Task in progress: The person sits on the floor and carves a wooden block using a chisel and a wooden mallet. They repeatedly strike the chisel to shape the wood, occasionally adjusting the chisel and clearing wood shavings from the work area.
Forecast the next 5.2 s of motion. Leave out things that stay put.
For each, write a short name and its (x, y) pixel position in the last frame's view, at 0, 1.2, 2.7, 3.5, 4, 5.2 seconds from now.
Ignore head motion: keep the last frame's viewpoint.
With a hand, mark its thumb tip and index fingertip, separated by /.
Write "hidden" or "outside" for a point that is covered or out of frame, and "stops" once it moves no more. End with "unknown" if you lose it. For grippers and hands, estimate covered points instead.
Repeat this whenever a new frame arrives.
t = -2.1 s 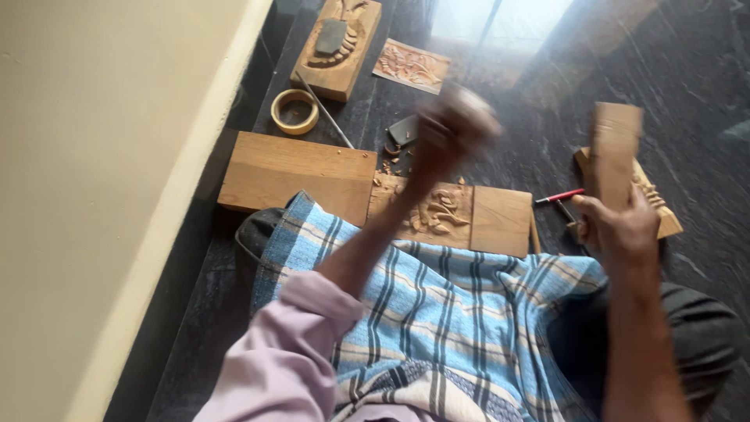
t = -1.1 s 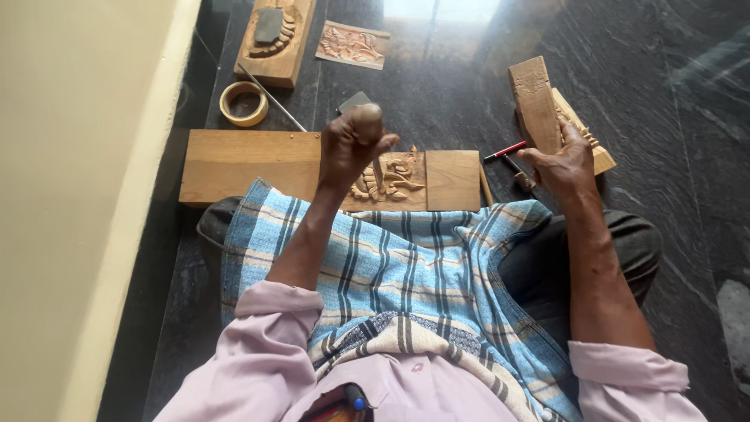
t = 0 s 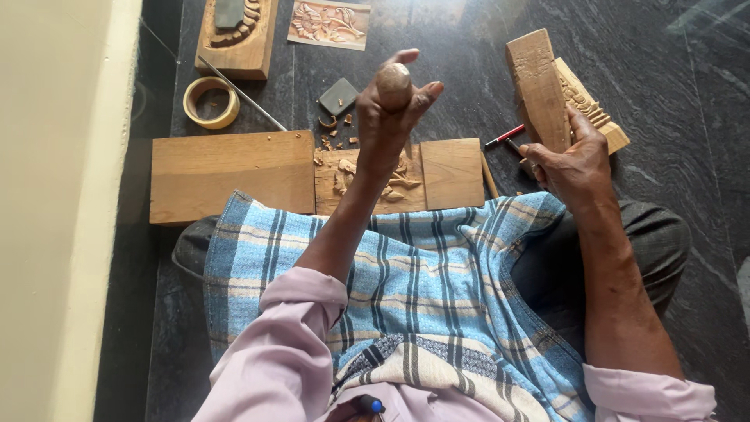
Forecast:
wooden-handled chisel: (394, 89) (408, 117) (418, 120) (447, 152) (409, 121) (424, 135)
wooden mallet: (540, 100) (615, 71) (682, 94) (497, 138) (549, 115) (575, 105)
left hand: (432, 90)/(420, 65) (444, 116)/(438, 101) (455, 122)/(445, 111) (473, 147)/(463, 152) (446, 124)/(437, 116) (453, 136)/(449, 131)
right hand: (522, 147)/(550, 104) (571, 122)/(618, 86) (611, 134)/(662, 114) (526, 169)/(551, 146) (543, 164)/(578, 143) (559, 156)/(599, 140)

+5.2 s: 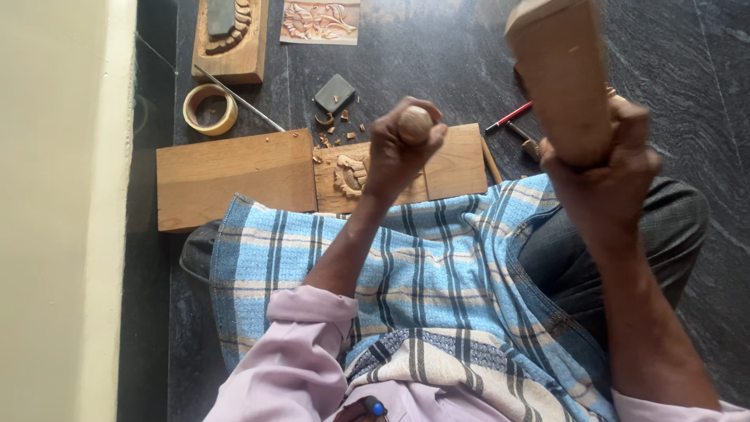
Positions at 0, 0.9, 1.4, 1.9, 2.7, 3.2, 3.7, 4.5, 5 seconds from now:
wooden-handled chisel: (414, 127) (389, 119) (433, 133) (438, 141) (380, 97) (395, 97) (409, 95) (447, 97) (405, 92)
wooden mallet: (565, 82) (532, 99) (594, 79) (488, 124) (563, 92) (554, 94) (554, 96) (525, 58) (578, 70)
left hand: (443, 125)/(439, 121) (421, 111)/(414, 106) (458, 131)/(451, 123) (463, 137)/(451, 137) (410, 81)/(403, 68) (424, 91)/(423, 84) (437, 94)/(437, 83) (469, 97)/(466, 85) (434, 88)/(431, 78)
right hand: (553, 137)/(592, 117) (535, 148)/(570, 122) (571, 132)/(618, 113) (508, 157)/(539, 118) (531, 157)/(574, 126) (526, 159)/(570, 123) (528, 159)/(568, 123) (545, 101)/(570, 59) (536, 133)/(586, 98)

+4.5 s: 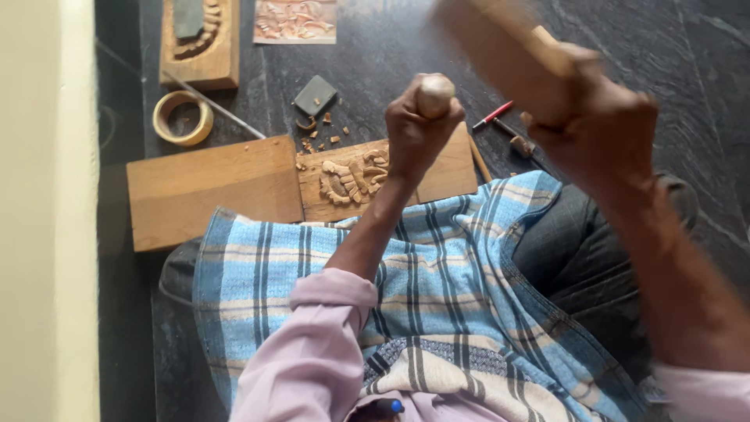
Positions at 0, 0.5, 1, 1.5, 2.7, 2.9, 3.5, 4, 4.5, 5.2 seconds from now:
wooden-handled chisel: (432, 98) (389, 95) (401, 101) (397, 98) (395, 97) (393, 98) (413, 106) (424, 114) (418, 118) (398, 106)
wooden mallet: (510, 56) (564, 67) (597, 65) (577, 71) (557, 52) (563, 59) (574, 63) (484, 67) (452, 72) (515, 69)
left hand: (455, 98)/(451, 85) (419, 90)/(415, 80) (429, 96)/(424, 87) (426, 95)/(420, 86) (425, 95)/(420, 81) (420, 93)/(417, 82) (438, 106)/(434, 92) (443, 111)/(441, 95) (441, 113)/(436, 110) (426, 102)/(422, 94)
right hand: (532, 100)/(556, 56) (525, 133)/(573, 95) (542, 124)/(588, 100) (536, 129)/(579, 96) (527, 96)/(585, 40) (524, 101)/(585, 52) (530, 108)/(590, 67) (508, 111)/(546, 54) (493, 106)/(522, 49) (504, 126)/(560, 69)

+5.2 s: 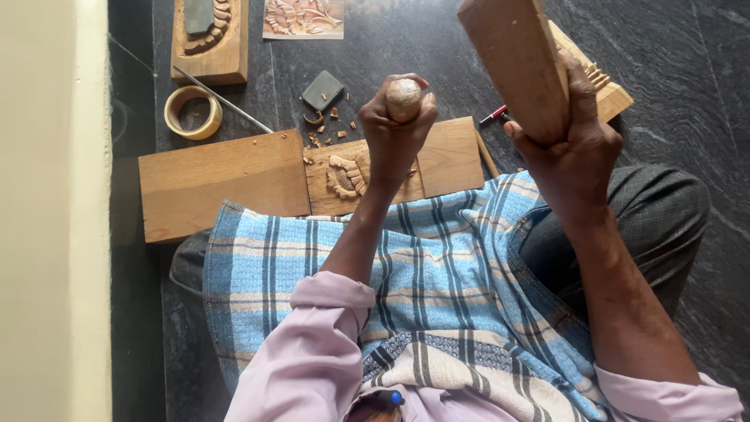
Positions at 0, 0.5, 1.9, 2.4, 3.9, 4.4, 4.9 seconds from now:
wooden-handled chisel: (403, 102) (402, 103) (372, 98) (395, 104) (368, 92) (421, 105) (434, 109)
wooden mallet: (521, 64) (540, 63) (550, 56) (546, 58) (541, 55) (544, 51) (494, 60)
left hand: (431, 98)/(427, 90) (429, 101)/(428, 91) (403, 83)/(402, 83) (423, 96)/(420, 91) (399, 78)/(398, 72) (447, 102)/(444, 93) (458, 107)/(453, 97)
right hand: (509, 122)/(567, 65) (513, 117)/(581, 59) (525, 120)/(588, 55) (520, 121)/(587, 59) (517, 121)/(585, 57) (515, 113)/(591, 51) (502, 120)/(545, 53)

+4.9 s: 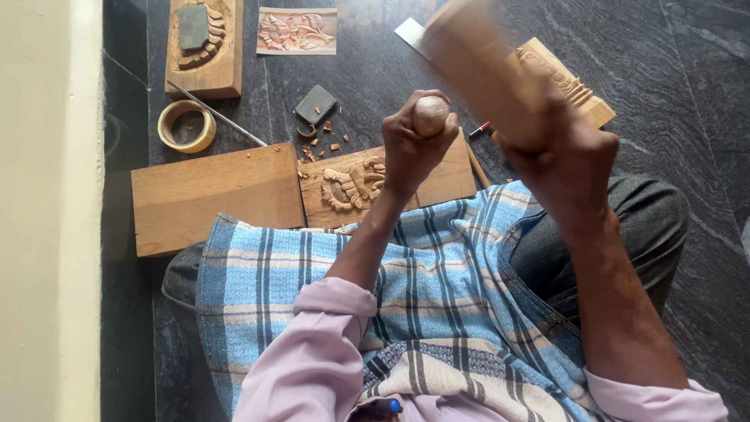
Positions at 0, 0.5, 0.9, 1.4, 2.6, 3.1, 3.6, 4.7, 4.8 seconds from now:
wooden-handled chisel: (429, 117) (334, 124) (243, 105) (148, 346) (203, 378) stops
wooden mallet: (486, 73) (506, 90) (472, 100) (441, 115) (445, 124) stops
flat metal blade: (414, 35) (414, 35) (414, 35) (414, 35) (407, 43) (431, 51) (387, 157) (339, 199) (329, 190)
left hand: (452, 116)/(447, 107) (333, 80)/(347, 70) (293, 110)/(262, 98) (167, 323)/(131, 344) (281, 278)/(267, 262) (401, 294)/(387, 267) (385, 290)/(376, 286) (338, 166)/(355, 154) (324, 166)/(344, 154)
right hand: (495, 129)/(536, 65) (498, 144)/(538, 76) (498, 135)/(500, 91) (472, 144)/(482, 125) (429, 80)/(451, 62) (459, 68)/(465, 68) (429, 151)/(425, 155) (386, 190)/(399, 182) (407, 177)/(414, 173)

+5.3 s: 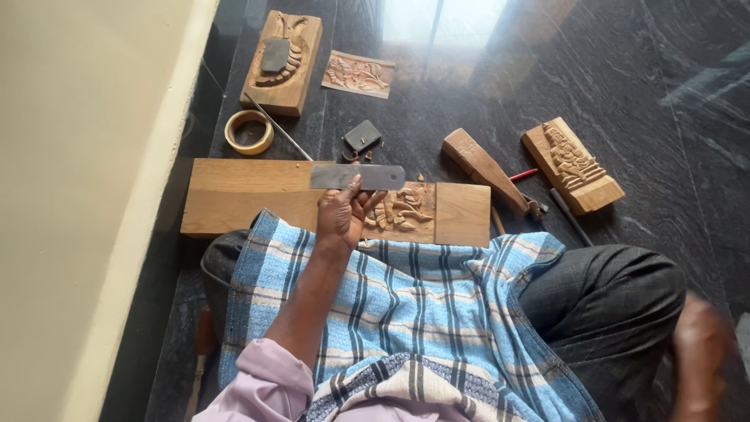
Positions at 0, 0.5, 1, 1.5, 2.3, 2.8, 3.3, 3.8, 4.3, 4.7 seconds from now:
wooden mallet: (484, 169) (484, 169) (484, 169) (484, 169) (566, 100) (584, 121) (482, 139) (481, 150) (486, 146) (480, 153)
flat metal blade: (357, 177) (418, 171) (437, 176) (430, 171) (418, 162) (413, 165) (411, 164) (408, 166) stops
left hand: (355, 177)/(360, 169) (414, 174)/(420, 171) (464, 208)/(466, 168) (478, 177)/(491, 143) (475, 161)/(479, 133) (464, 159)/(468, 140) (463, 152)/(463, 148) (459, 161)/(462, 153) stops
right hand: (684, 292)/(680, 293) (547, 207)/(550, 185) (488, 173)/(480, 175) (529, 191)/(537, 174) (558, 156)/(577, 137) (549, 180)/(576, 163) (493, 185)/(515, 135) (487, 193)/(519, 148) (481, 192)/(514, 148) (477, 196)/(513, 154)

